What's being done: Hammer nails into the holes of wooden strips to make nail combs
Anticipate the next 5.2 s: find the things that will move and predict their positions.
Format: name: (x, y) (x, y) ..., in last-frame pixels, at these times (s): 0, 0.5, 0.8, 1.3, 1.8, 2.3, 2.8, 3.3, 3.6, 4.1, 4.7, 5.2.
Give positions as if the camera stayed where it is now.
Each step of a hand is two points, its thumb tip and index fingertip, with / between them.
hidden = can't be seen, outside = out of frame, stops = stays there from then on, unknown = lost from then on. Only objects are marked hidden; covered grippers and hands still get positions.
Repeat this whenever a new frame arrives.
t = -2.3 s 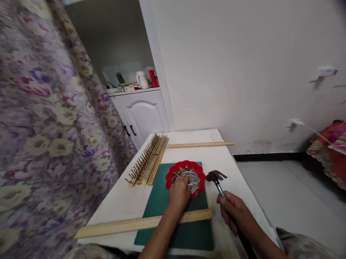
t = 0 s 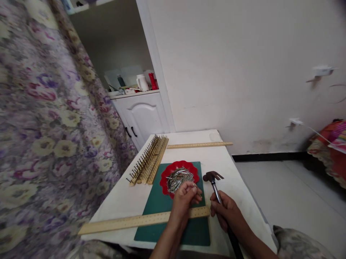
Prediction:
claw hammer: (221, 203) (221, 211) (223, 212) (228, 210) (223, 213) (222, 212) (221, 211) (219, 217) (219, 217) (220, 206) stops
steel nail: (194, 187) (204, 207) (210, 213) (202, 207) stops
left hand: (196, 187)/(196, 188) (204, 206)/(201, 204) (210, 217)/(211, 219) (200, 207)/(203, 210) (201, 204)/(203, 206) (199, 204)/(202, 207) (200, 205)/(203, 207) (200, 206)/(203, 209) (200, 206)/(203, 211) (189, 193)/(192, 193) (186, 187)/(187, 188) (191, 185)/(191, 186)
right hand: (211, 201)/(214, 202) (211, 210)/(213, 207) (213, 212)/(215, 207) (219, 204)/(221, 205) (214, 208)/(217, 211) (213, 207)/(216, 210) (213, 207)/(215, 209) (217, 216)/(212, 221) (216, 217)/(213, 224) (217, 201)/(214, 208) stops

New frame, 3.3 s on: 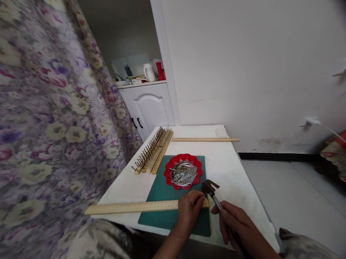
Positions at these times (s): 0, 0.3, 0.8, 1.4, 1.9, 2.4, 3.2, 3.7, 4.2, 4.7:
claw hammer: (222, 210) (222, 211) (223, 200) (222, 199) (222, 200) (230, 202) (230, 204) (229, 205) stops
steel nail: hidden hidden hidden hidden (193, 176) (215, 203) (204, 201) stops
left hand: (203, 198)/(205, 201) (203, 198)/(205, 203) (192, 185)/(196, 185) (189, 179)/(190, 180) (194, 177)/(195, 178) (214, 199)/(210, 201) (203, 201)/(204, 204) (205, 201)/(207, 206) stops
right hand: (220, 209)/(214, 213) (219, 210)/(215, 216) (221, 195)/(217, 201) (220, 195)/(216, 200) (220, 196)/(216, 201) (221, 199)/(222, 198) (223, 200)/(222, 201) (222, 202)/(222, 203) (225, 203)/(222, 206) (225, 203)/(222, 206)

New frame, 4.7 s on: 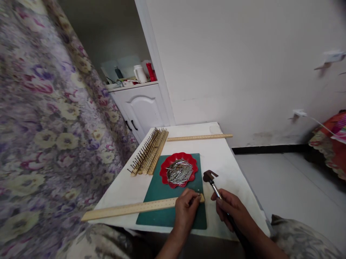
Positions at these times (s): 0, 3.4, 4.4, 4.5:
claw hammer: (221, 200) (212, 237) (214, 241) (215, 240)
steel nail: hidden (186, 183) (195, 191) (195, 191)
left hand: (200, 197)/(201, 202) (182, 184)/(185, 187) (192, 193)/(193, 200) (192, 193)/(193, 200)
right hand: (216, 197)/(214, 200) (212, 241)/(208, 251) (215, 240)/(210, 248) (215, 240)/(210, 248)

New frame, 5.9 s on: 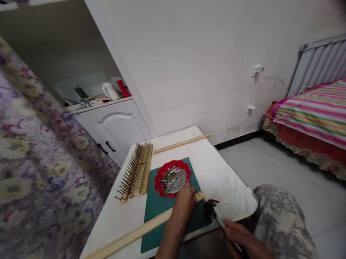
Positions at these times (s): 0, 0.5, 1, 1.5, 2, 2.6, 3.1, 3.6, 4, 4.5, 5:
claw hammer: (223, 227) (223, 227) (222, 226) (222, 227) (220, 218) (211, 205) (213, 201) (210, 205) (210, 205) (209, 206) (212, 204)
left hand: (191, 194)/(194, 199) (192, 195)/(196, 198) (198, 194)/(200, 197) (198, 194)/(201, 196) (198, 194)/(200, 201) (198, 195)/(201, 200) (198, 196)/(201, 200) stops
right hand: (225, 228)/(223, 240) (223, 227)/(222, 239) (223, 226)/(221, 238) (223, 226)/(222, 240) (219, 219)/(219, 231) (207, 203)/(209, 212) (210, 200)/(209, 208) (207, 204)/(207, 211) (208, 204)/(206, 210) (207, 204)/(206, 211) (211, 202)/(209, 210)

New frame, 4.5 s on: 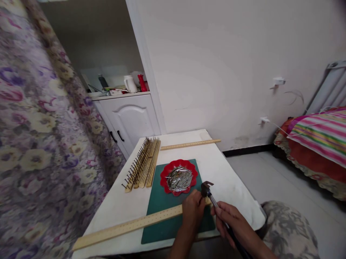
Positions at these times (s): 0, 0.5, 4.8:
claw hammer: (217, 209) (221, 207) (219, 234)
steel nail: (205, 198) (205, 197) (197, 196)
left hand: (202, 198)/(203, 205) (202, 198)/(205, 203) (190, 190)/(191, 192)
right hand: (216, 206)/(213, 214) (221, 206)/(216, 213) (220, 236)/(218, 248)

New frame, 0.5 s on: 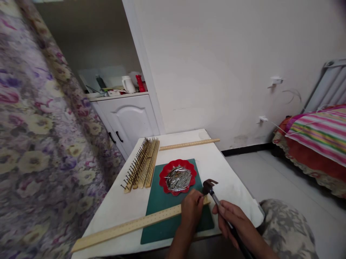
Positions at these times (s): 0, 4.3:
claw hammer: (220, 206) (217, 233)
steel nail: (204, 196) (196, 196)
left hand: (201, 198)/(204, 202) (189, 190)/(189, 191)
right hand: (219, 205)/(215, 212) (219, 235)/(216, 247)

